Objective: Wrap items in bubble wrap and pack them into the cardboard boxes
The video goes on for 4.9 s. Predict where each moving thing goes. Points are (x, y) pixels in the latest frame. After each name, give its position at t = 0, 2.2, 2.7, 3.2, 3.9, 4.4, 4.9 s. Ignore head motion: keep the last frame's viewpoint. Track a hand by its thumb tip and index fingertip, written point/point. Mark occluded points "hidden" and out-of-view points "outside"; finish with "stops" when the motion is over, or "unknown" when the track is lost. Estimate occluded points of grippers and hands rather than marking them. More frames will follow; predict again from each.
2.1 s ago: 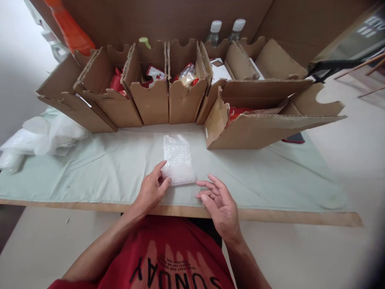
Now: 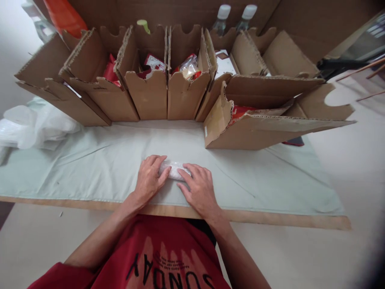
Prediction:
bubble wrap sheet: (174, 170) (254, 114) stops
cardboard box with red snack packets: (266, 119) (266, 119) (264, 126) (187, 96) (206, 160) (316, 148) (326, 124)
left hand: (167, 166)/(167, 158) (236, 137)/(251, 107) unknown
right hand: (181, 180)/(177, 170) (296, 104)/(284, 96) (292, 139)/(285, 132) (232, 140)/(228, 121) (292, 172)/(273, 142) outside/(376, 110) outside/(336, 98)

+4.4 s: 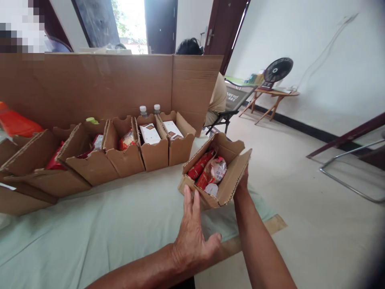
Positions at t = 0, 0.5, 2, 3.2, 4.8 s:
cardboard box with red snack packets: (215, 171) (214, 154) (201, 135) stops
cardboard box with white carton: (176, 138) (176, 138) (176, 138) (176, 138) (150, 180)
left hand: (214, 236)/(195, 190) (224, 216)/(222, 181) (138, 243)/(144, 233) (138, 242)/(144, 232) (119, 205)/(114, 188)
right hand: (247, 154)/(225, 144) (229, 132)/(211, 140) (211, 162)/(215, 157) (198, 159)/(196, 156) (164, 201)/(170, 183)

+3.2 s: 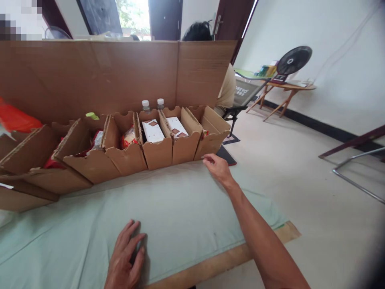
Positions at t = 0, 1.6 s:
cardboard box with white carton: (182, 135) (152, 181)
left hand: (139, 245)/(145, 235) (118, 209)/(114, 189)
right hand: (204, 159)/(202, 155) (167, 205)/(174, 186)

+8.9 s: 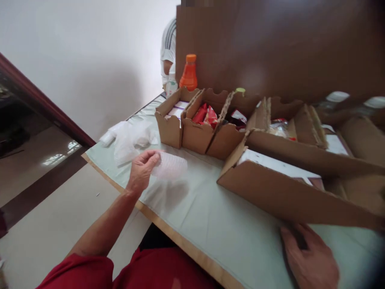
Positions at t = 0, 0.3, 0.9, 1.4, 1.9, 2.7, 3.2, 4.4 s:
bubble wrap sheet: (170, 166) (215, 215) (236, 248) (271, 261) outside outside (247, 238) (252, 240)
left hand: (160, 153)/(161, 154) (205, 194)/(201, 195) (225, 221)/(219, 220) (230, 247)/(223, 241) (225, 260)/(224, 247) (241, 257)/(234, 252) (208, 192)/(209, 186) (232, 248)/(241, 228)

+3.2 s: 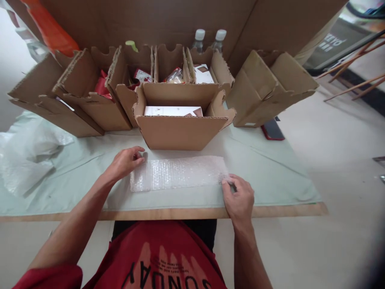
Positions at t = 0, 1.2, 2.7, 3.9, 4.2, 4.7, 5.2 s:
bubble wrap sheet: (179, 173) (180, 172) (221, 173) (224, 159) (222, 161) (223, 170) (223, 169)
left hand: (142, 158)/(144, 152) (170, 187)/(172, 169) (215, 211)/(210, 192) (203, 178)/(199, 188) (202, 181)/(202, 176) (206, 189)/(210, 189) (211, 193)/(213, 182)
right hand: (225, 180)/(224, 180) (190, 179)/(189, 163) (234, 130)/(232, 117) (224, 200)/(221, 192) (223, 193)/(216, 184) (230, 196)/(225, 189) (226, 195)/(221, 189)

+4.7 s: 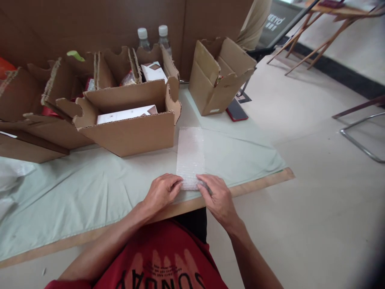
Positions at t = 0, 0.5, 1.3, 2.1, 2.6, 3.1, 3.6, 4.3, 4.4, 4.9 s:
bubble wrap sheet: (191, 161) (191, 160) (187, 168) (184, 173) (186, 180) (186, 181) (175, 190) (170, 185) (169, 183) (162, 85)
left hand: (179, 183)/(184, 182) (183, 185)/(184, 175) (179, 183)/(183, 179) (176, 177)/(177, 169) (177, 181)/(178, 174) (178, 182)/(176, 179) (172, 176)/(174, 176) (161, 192)/(163, 192) (159, 190)/(162, 191) (155, 183)/(160, 179)
right hand: (200, 184)/(195, 178) (197, 184)/(192, 179) (198, 187)/(195, 179) (194, 187)/(191, 177) (195, 188)/(194, 175) (194, 188)/(194, 172) (186, 188)/(174, 175) (175, 185)/(174, 166) (175, 182)/(174, 169) (162, 84)/(170, 70)

